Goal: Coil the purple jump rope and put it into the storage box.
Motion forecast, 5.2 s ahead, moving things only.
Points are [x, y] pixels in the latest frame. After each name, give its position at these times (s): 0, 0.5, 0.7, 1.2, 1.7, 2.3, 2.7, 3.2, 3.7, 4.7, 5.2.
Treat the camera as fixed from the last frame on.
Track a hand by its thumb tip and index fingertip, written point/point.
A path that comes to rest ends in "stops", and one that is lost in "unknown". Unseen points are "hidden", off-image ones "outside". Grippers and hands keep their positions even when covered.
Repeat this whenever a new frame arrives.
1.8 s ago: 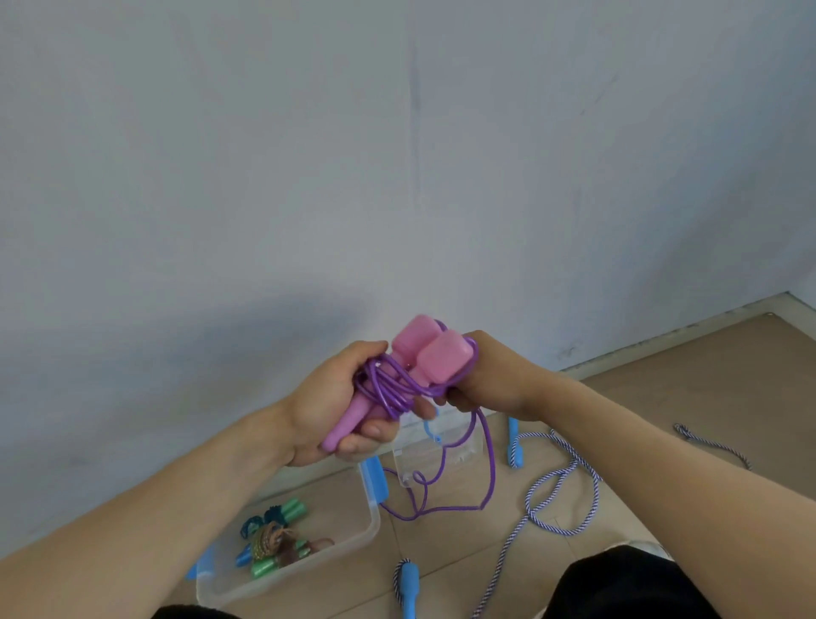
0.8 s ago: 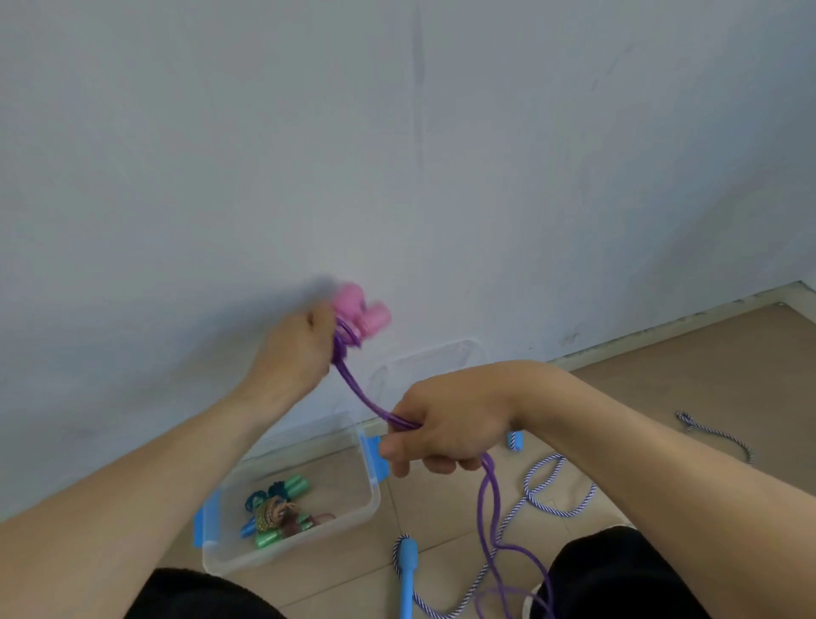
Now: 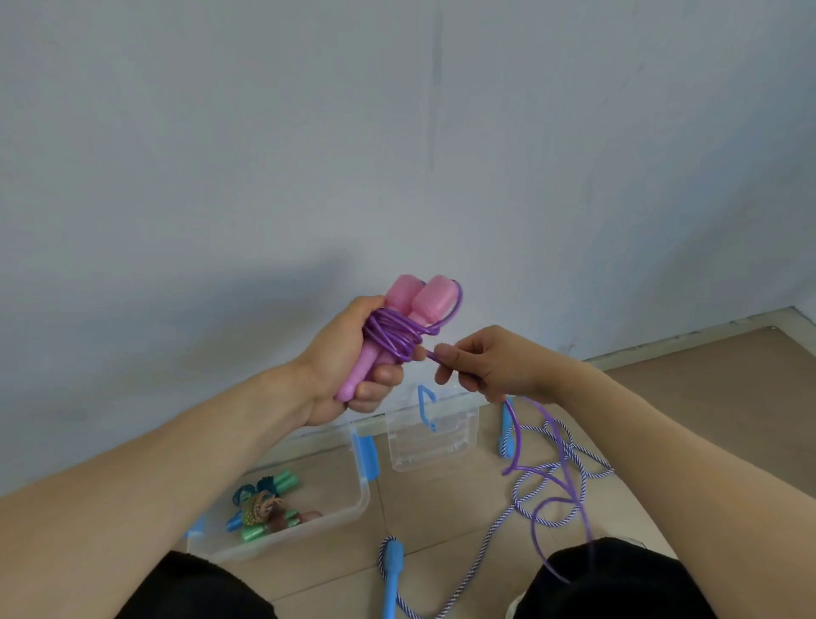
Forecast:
purple jump rope with pink handles: [396, 333] [401, 437] [402, 467] [395, 339] [376, 322] [390, 376] [425, 438] [414, 398] [398, 362] [393, 340] [421, 444]
left hand: [386, 299]/[426, 357] [402, 394]/[390, 459] [416, 366]/[392, 494] [390, 306]/[419, 361] [370, 293]/[393, 337] [405, 357]/[381, 398] [429, 352]/[428, 475] [456, 421]/[412, 419] [436, 362]/[401, 380] [388, 307]/[397, 355] [425, 344]/[406, 466]
right hand: [431, 346]/[439, 383] [410, 420]/[417, 409] [407, 440]/[431, 397] [423, 347]/[430, 380] [423, 373]/[427, 386] [394, 419]/[430, 430] [424, 381]/[443, 373] [448, 322]/[462, 332] [473, 343]/[475, 347] [410, 359]/[418, 395] [416, 415]/[430, 393]

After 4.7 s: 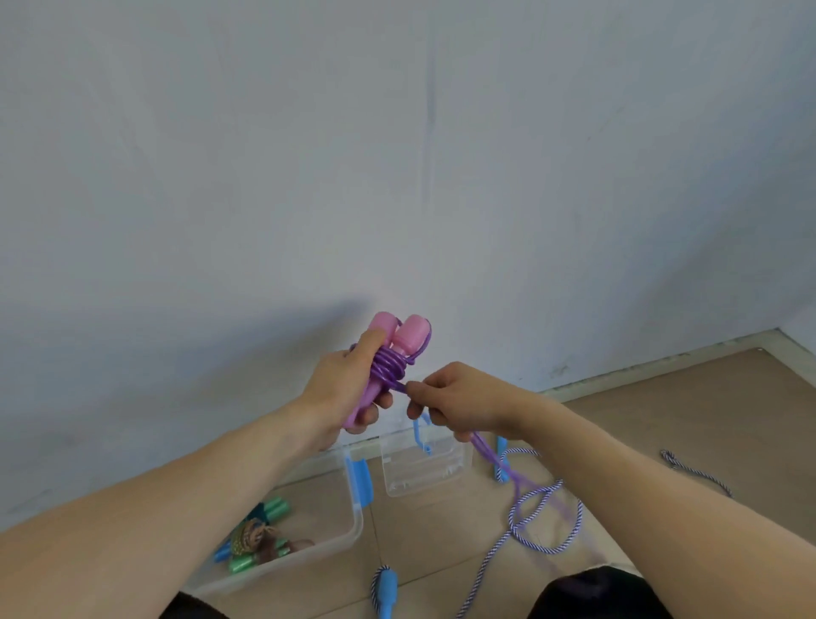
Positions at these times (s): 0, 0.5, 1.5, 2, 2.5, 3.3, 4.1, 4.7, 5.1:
purple jump rope with pink handles: [389, 364] [416, 468] [395, 407] [415, 441] [412, 365] [374, 376] [394, 341] [397, 339] [402, 352]
left hand: [383, 331]/[393, 378] [421, 368]/[402, 491] [409, 365]/[396, 417] [436, 376]/[416, 479] [413, 323]/[416, 393] [369, 346]/[377, 377] [390, 322]/[432, 345] [390, 316]/[439, 350] [390, 327]/[418, 381]
right hand: [405, 382]/[413, 419] [411, 439]/[425, 417] [426, 436]/[452, 448] [427, 362]/[458, 389] [436, 349]/[427, 355] [418, 322]/[401, 359] [450, 288]/[430, 296] [433, 299]/[461, 276] [426, 336]/[431, 310]

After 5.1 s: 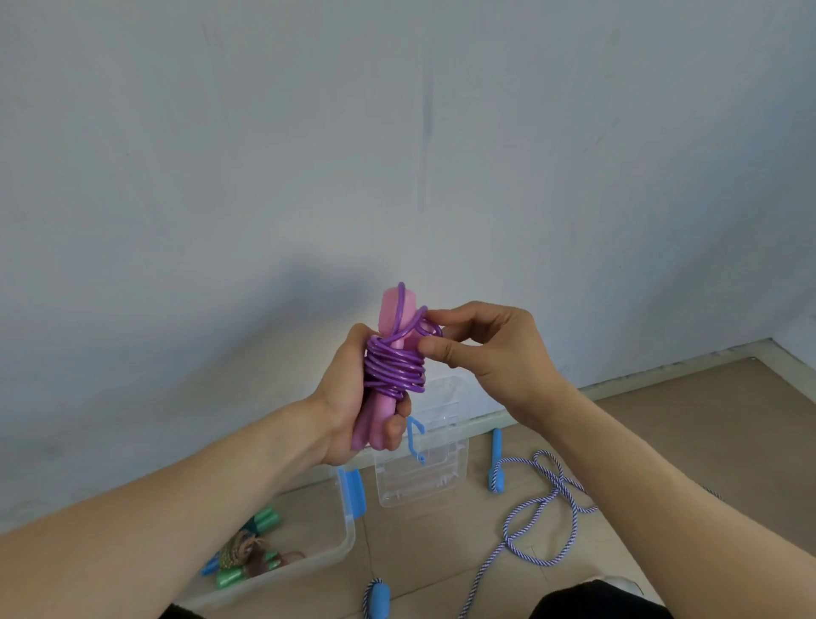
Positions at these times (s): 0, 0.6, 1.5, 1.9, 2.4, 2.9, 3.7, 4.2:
purple jump rope with pink handles: [395, 364] [384, 384] [379, 401] [378, 434] [384, 430] [388, 425] [380, 436] [332, 459]
left hand: [384, 338]/[412, 394] [382, 357]/[397, 414] [368, 365]/[379, 424] [383, 399]/[375, 467] [419, 373]/[423, 397] [422, 380]/[423, 397] [426, 403]/[427, 386] [370, 440]/[361, 401]
right hand: [421, 348]/[426, 321] [413, 371]/[434, 354] [409, 379]/[423, 370] [428, 415]/[436, 413] [433, 393]/[430, 391] [439, 372]/[424, 375] [445, 356]/[440, 359] [385, 401]/[384, 403]

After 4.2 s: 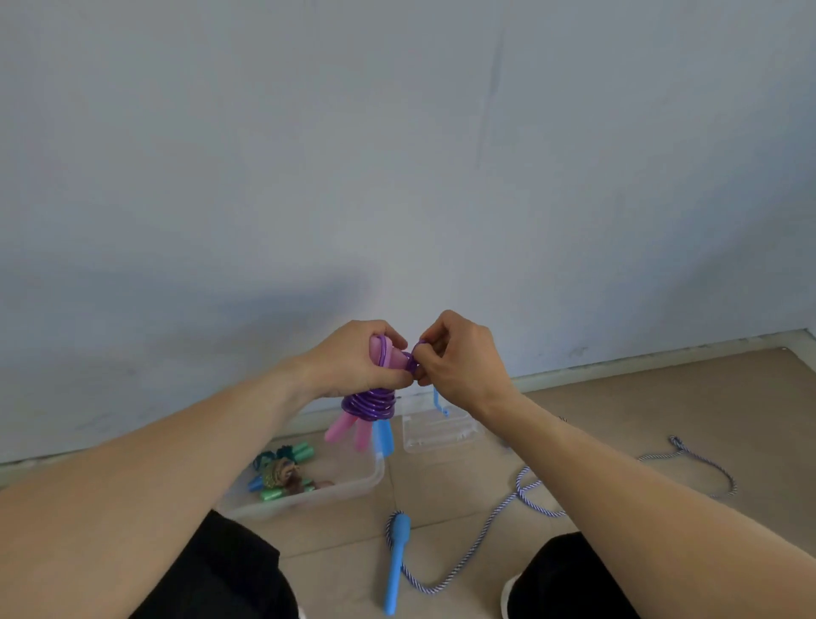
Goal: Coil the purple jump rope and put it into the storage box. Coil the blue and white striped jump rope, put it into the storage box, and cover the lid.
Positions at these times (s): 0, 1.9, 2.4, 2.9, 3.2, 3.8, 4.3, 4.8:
purple jump rope with pink handles: [370, 401] [339, 461] stops
blue and white striped jump rope: [518, 493] hidden [520, 505] [489, 577] [480, 437] [425, 376] [376, 329] [422, 389]

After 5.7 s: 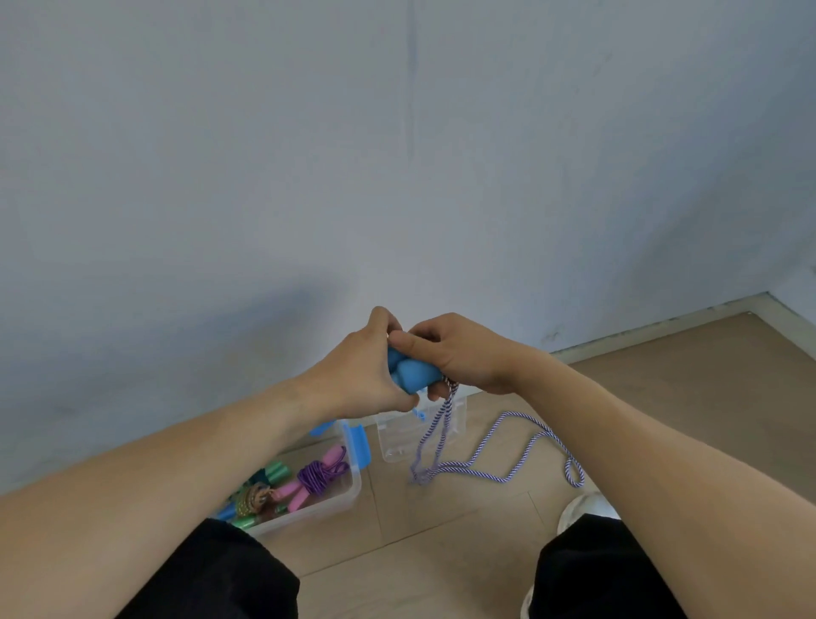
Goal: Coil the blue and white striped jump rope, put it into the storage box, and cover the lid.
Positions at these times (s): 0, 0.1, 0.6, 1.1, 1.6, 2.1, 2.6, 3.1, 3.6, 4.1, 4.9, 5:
blue and white striped jump rope: [421, 379] [418, 379] [401, 370] [401, 355] [396, 362] [397, 356] [399, 342] [359, 298] [376, 382] [390, 336] [372, 332] [370, 327]
left hand: [414, 394]/[399, 340] [418, 399]/[400, 339] [411, 424]/[385, 430] [405, 382]/[408, 409] [405, 398]/[401, 419] [404, 383]/[395, 406] [398, 366]/[388, 392] [371, 323]/[364, 349] [345, 396]/[330, 395] [388, 360]/[374, 383] [365, 359]/[358, 356] [365, 355]/[362, 351]
right hand: [388, 333]/[400, 364] [387, 335]/[400, 365] [383, 323]/[410, 343] [396, 302]/[411, 327] [390, 313]/[408, 338] [394, 306]/[410, 338] [409, 268]/[423, 314] [383, 337]/[378, 345] [388, 355]/[385, 376] [417, 384]/[439, 312] [395, 352]/[378, 354] [386, 341]/[372, 346]

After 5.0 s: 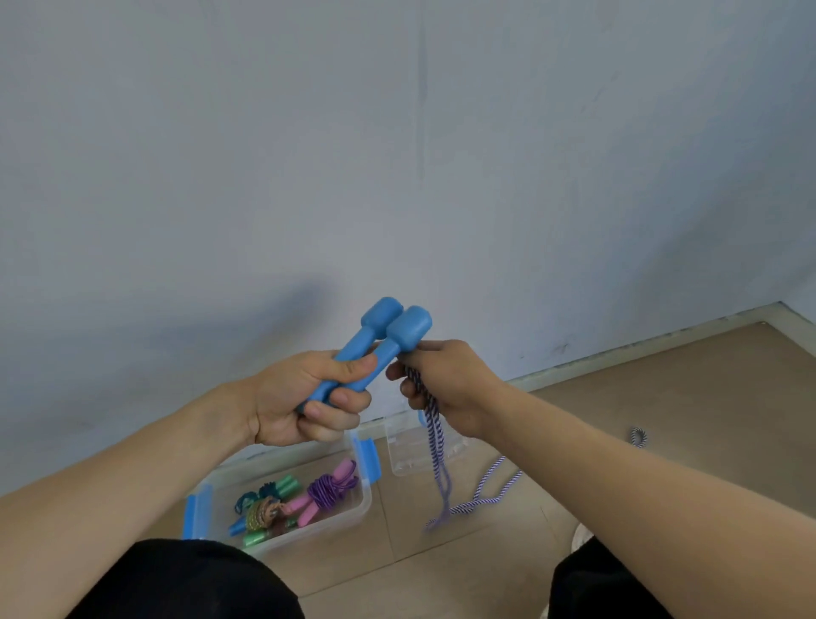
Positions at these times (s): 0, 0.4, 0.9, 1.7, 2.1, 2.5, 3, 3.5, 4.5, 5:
blue and white striped jump rope: [383, 342] [380, 344] [371, 335] [415, 457] [437, 405] [437, 384] [413, 356] [363, 345] [344, 345] [329, 313]
left hand: [379, 370]/[374, 366] [374, 376]/[369, 373] [381, 353]/[382, 348] [386, 474]/[405, 467] [435, 444]/[414, 456] [438, 413]/[430, 435] [407, 387]/[406, 397] [372, 365]/[370, 365] [352, 366]/[319, 355] [335, 333]/[320, 311]
right hand: [398, 356]/[384, 361] [388, 367]/[374, 379] [407, 362]/[396, 376] [411, 436]/[424, 425] [435, 363]/[437, 381] [436, 341]/[398, 347] [404, 359]/[404, 348] [391, 357]/[385, 375] [355, 354]/[351, 389] [372, 340]/[365, 366]

